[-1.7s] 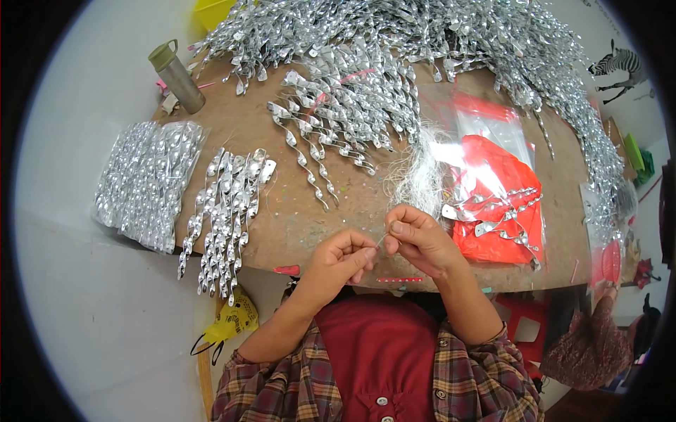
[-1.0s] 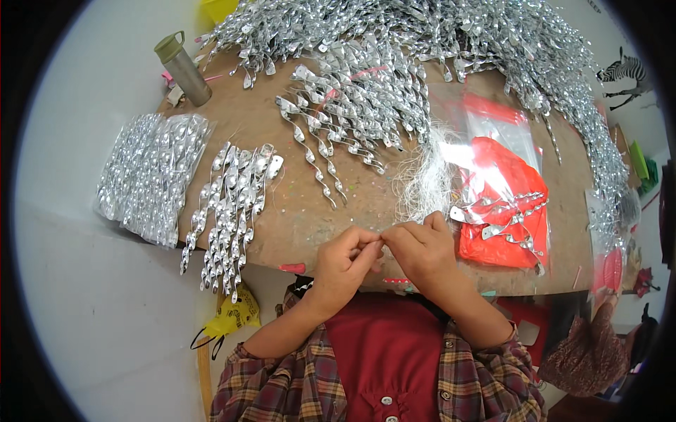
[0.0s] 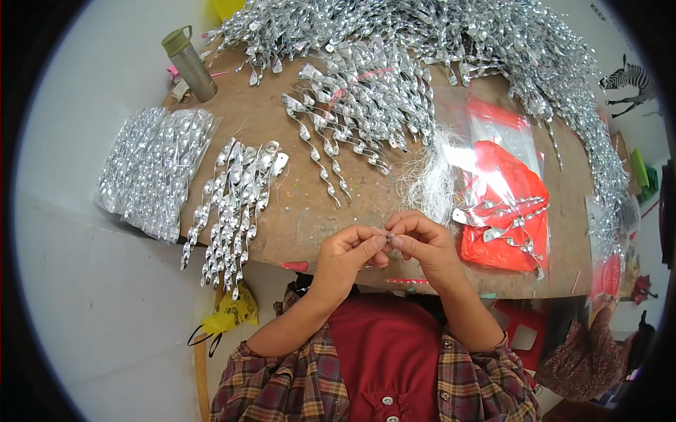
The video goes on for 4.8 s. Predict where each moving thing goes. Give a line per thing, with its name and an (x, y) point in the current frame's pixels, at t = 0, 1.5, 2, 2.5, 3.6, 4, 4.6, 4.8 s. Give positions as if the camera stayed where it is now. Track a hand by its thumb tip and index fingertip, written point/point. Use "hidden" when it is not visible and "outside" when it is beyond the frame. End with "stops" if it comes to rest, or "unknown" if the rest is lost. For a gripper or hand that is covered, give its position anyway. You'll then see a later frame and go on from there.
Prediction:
silver spiral ornament: hidden hidden hidden hidden hidden (295, 207) (264, 207) (263, 224)
thin silver string: (388, 237) (389, 242) (389, 241) (396, 238) (401, 242) hidden hidden hidden
left hand: (378, 239)/(384, 236) (377, 241)/(385, 240) (380, 242)/(383, 241) (380, 245)/(383, 243) (388, 267)/(401, 249) (296, 214)/(296, 207) (252, 197)/(241, 179) (224, 233)/(213, 218)
right hand: (397, 239)/(396, 236) (398, 243)/(398, 237) (398, 244)/(400, 239) (415, 236)/(415, 234) (428, 208)/(430, 207) (455, 193)/(451, 185) (361, 218)/(354, 207) (336, 213)/(328, 201)

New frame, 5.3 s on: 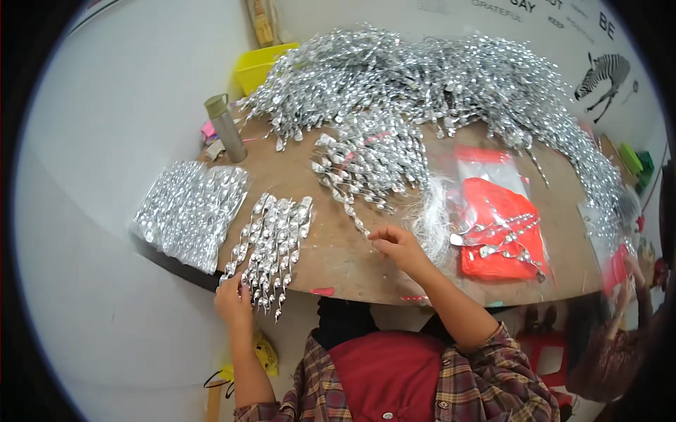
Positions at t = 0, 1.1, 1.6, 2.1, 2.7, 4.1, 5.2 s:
silver spiral ornament: (340, 199) (331, 264) (354, 278) (413, 280) (393, 278) (410, 278) (409, 288)
left hand: (244, 287)/(239, 275) (331, 219)/(334, 213) (378, 268)/(377, 257) (436, 280)/(432, 282) (419, 265)/(416, 263) (420, 286)/(421, 268) (414, 269)/(416, 269)
right hand: (375, 244)/(372, 240) (443, 277)/(443, 272) (450, 266)/(449, 267) (451, 277)/(452, 275) (457, 265)/(457, 260) (446, 265)/(447, 264) (433, 271)/(432, 267)

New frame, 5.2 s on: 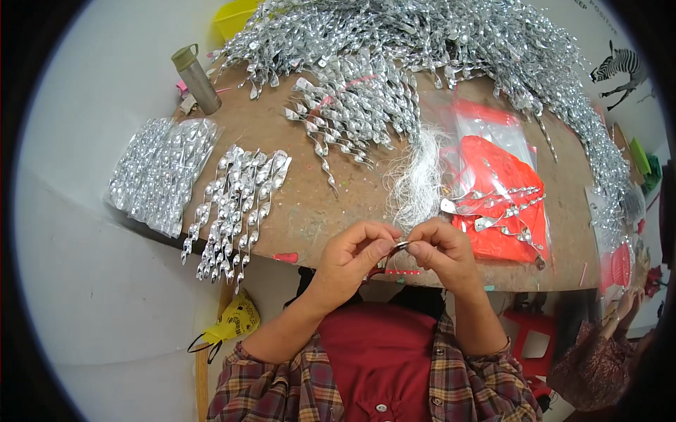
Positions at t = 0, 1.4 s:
silver spiral ornament: (376, 269) (342, 263)
left hand: (386, 242)/(391, 242) (363, 261)/(372, 244)
right hand: (412, 246)/(411, 241) (439, 215)/(433, 216)

